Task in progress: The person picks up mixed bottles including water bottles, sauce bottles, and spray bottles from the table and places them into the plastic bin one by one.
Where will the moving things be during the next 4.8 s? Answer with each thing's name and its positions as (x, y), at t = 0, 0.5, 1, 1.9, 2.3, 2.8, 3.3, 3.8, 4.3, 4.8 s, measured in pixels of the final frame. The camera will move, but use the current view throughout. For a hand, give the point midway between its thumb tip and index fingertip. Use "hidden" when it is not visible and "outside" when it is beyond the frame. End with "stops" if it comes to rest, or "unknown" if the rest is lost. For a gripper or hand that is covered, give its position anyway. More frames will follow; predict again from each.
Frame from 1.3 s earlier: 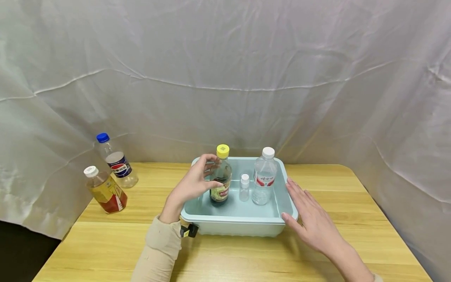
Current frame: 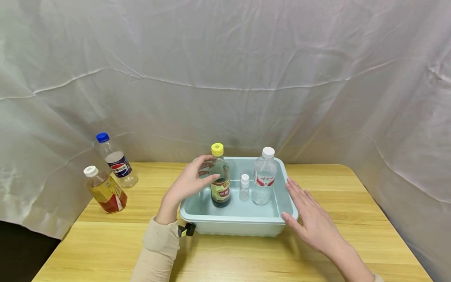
tea bottle with white cap and yellow-red label: (106, 191) (106, 191) (106, 191) (106, 191) (106, 191) (100, 191) (100, 192) (101, 190) (102, 180) (105, 172)
left hand: (218, 166) (204, 153) (169, 145) (101, 164) (87, 175) (96, 180) (98, 181) (98, 178) (99, 170) (105, 160)

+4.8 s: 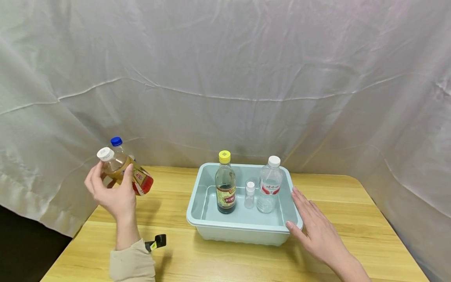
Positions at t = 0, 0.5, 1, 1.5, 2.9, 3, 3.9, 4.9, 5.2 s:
tea bottle with white cap and yellow-red label: (127, 173) (139, 166) (161, 164) (195, 171) (258, 202) (260, 204) (268, 209) stops
left hand: (118, 162) (131, 157) (154, 157) (190, 164) (259, 194) (261, 195) (269, 204) (258, 186) (234, 176)

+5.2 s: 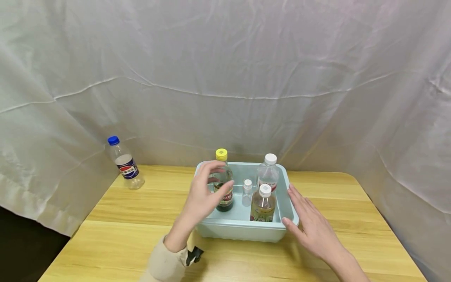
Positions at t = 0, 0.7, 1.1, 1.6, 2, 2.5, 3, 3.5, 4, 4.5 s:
Pepsi bottle with blue cap: (125, 164) (125, 164) (125, 164) (125, 164) (125, 163) (125, 163) (125, 164) (128, 166) (131, 163) (136, 159)
left hand: (231, 173) (166, 159) (139, 156) (122, 155) (120, 153) (120, 153) (119, 154) (121, 156) (123, 155) (127, 151)

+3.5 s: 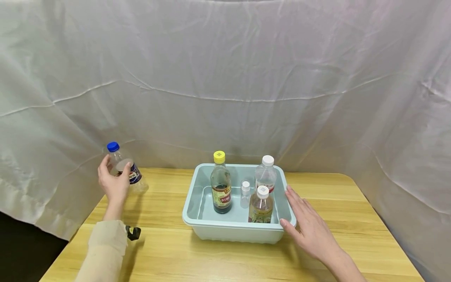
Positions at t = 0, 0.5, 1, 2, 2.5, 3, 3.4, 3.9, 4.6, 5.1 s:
Pepsi bottle with blue cap: (127, 168) (129, 165) (134, 162) (153, 160) (173, 162) (206, 175) (224, 184) (234, 192) (239, 201) (238, 201)
left hand: (120, 159) (121, 158) (125, 154) (145, 153) (169, 158) (203, 169) (223, 177) (232, 184) (237, 195) (236, 196)

